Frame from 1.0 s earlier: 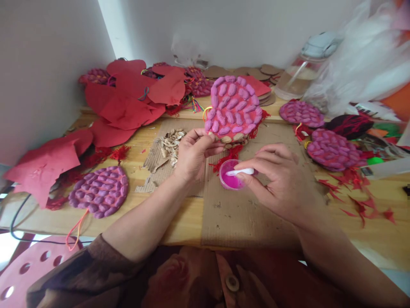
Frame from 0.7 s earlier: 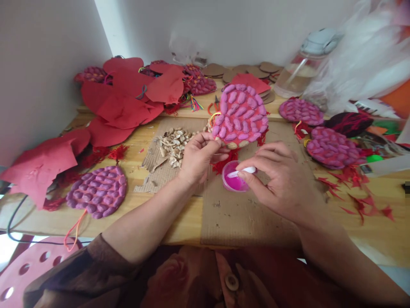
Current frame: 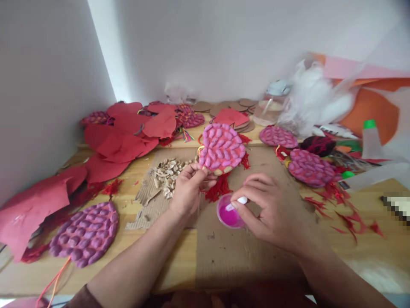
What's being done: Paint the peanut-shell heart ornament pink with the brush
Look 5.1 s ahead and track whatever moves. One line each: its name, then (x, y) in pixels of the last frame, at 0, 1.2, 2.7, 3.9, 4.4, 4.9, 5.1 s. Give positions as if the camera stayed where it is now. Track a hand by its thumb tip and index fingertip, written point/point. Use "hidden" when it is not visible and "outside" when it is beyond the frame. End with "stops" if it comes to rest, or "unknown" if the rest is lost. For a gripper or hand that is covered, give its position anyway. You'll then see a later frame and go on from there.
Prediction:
pink peanut-shell heart ornament: (221, 148) (208, 143) (208, 145) (213, 138) (214, 140) (222, 144) (223, 146)
white paint brush pen: (236, 204) (230, 211) (241, 228) (237, 214) (235, 213) (256, 195) (276, 179)
left hand: (211, 169)/(205, 169) (201, 162)/(196, 162) (201, 163)/(195, 164) (204, 164)/(196, 164) (205, 163)/(196, 164) (210, 168)/(201, 167) (211, 169)/(203, 168)
right hand: (240, 202)/(237, 203) (233, 210)/(227, 212) (238, 231)/(234, 222) (237, 216)/(235, 218) (234, 214)/(230, 214) (264, 190)/(256, 190) (285, 179)/(278, 176)

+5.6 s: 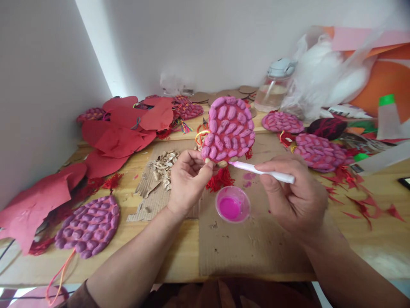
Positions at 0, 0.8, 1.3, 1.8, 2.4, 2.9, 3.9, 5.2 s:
white paint brush pen: (262, 171) (261, 170) (264, 168) (269, 165) (271, 164) (279, 160) (276, 158) (251, 191)
right hand: (263, 176)/(258, 170) (262, 176)/(259, 170) (263, 175)/(260, 168) (268, 171)/(265, 164) (272, 169)/(270, 162) (280, 164)/(276, 157) (278, 161)/(275, 155) (250, 192)/(248, 190)

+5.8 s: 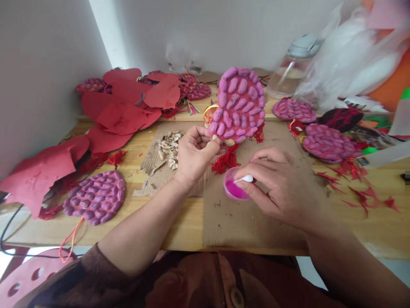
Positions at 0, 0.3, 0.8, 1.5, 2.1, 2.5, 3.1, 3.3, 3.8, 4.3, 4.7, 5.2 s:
pink peanut-shell heart ornament: (239, 106) (239, 107) (241, 109) (241, 112) (237, 116) (234, 116) (234, 116) (233, 117) (232, 117) (234, 118) stops
white paint brush pen: (244, 180) (247, 180) (293, 145) (285, 150) (292, 145) (278, 153) (273, 155) (272, 155) (274, 154) (275, 153) (281, 148) (291, 144)
left hand: (226, 137)/(213, 138) (224, 137)/(212, 137) (224, 139)/(213, 139) (225, 140)/(213, 141) (221, 141)/(213, 142) (220, 140)/(212, 142) (221, 140)/(212, 141) (219, 140)/(211, 140) (218, 140)/(213, 141) (215, 141)/(214, 141) stops
right hand: (243, 182)/(241, 182) (245, 181)/(244, 183) (315, 145)/(300, 141) (285, 157)/(288, 147) (294, 152)/(296, 143) (278, 160)/(279, 153) (271, 162)/(272, 156) (271, 162)/(273, 156) (271, 161)/(273, 156) (276, 160)/(279, 154) (287, 153)/(288, 145) (294, 149)/(293, 142)

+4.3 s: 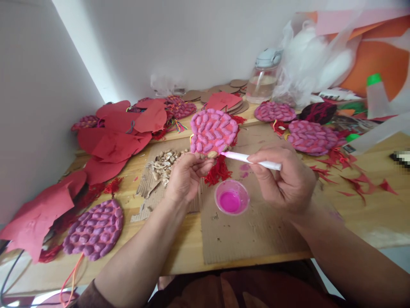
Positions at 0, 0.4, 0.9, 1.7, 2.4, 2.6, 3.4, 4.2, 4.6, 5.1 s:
pink peanut-shell heart ornament: (213, 133) (214, 134) (215, 134) (215, 129) (215, 120) (217, 119) (215, 120) stops
white paint brush pen: (251, 160) (256, 154) (264, 149) (261, 149) (258, 154) (263, 151) (267, 146) stops
left hand: (201, 155)/(199, 155) (200, 156)/(198, 155) (200, 157)/(198, 156) (202, 155)/(198, 156) (208, 154)/(195, 156) (209, 156)/(197, 157) (207, 154)/(195, 155) (202, 153)/(192, 154) stops
right hand: (255, 166)/(253, 161) (262, 158)/(260, 151) (267, 154)/(265, 147) (269, 149)/(267, 143) (263, 158)/(262, 150) (265, 157)/(264, 148) (271, 151)/(270, 143) (273, 153)/(272, 145) (272, 153)/(271, 145) (273, 150)/(271, 143)

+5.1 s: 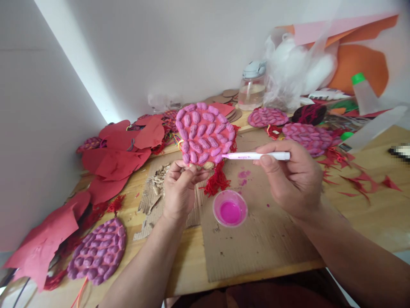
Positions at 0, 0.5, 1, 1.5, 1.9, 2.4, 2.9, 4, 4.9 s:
pink peanut-shell heart ornament: (204, 134) (204, 134) (202, 137) (205, 140) (204, 141) (208, 143) (209, 144) (208, 144) (205, 139)

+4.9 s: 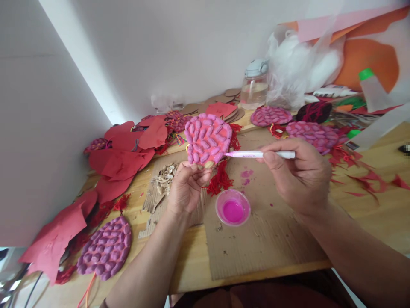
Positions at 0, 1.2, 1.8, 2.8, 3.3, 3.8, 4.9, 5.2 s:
pink peanut-shell heart ornament: (208, 139) (203, 140) (196, 137) (199, 135) (201, 138) (202, 137) (203, 134) (207, 137)
white paint brush pen: (260, 154) (252, 157) (255, 159) (235, 200) (238, 199) (237, 201) (260, 165) (253, 173)
left hand: (198, 167)/(193, 168) (195, 166)/(192, 166) (196, 164)/(188, 166) (199, 160)/(191, 165) (202, 162)/(194, 166) (203, 161)/(193, 163) (203, 165)/(195, 167) (207, 168)/(199, 170)
right hand: (264, 155)/(262, 152) (255, 166)/(256, 156) (260, 158)/(259, 157) (234, 205)/(231, 204) (233, 204)/(234, 201) (233, 206)/(234, 205) (269, 163)/(263, 161) (251, 179)/(251, 171)

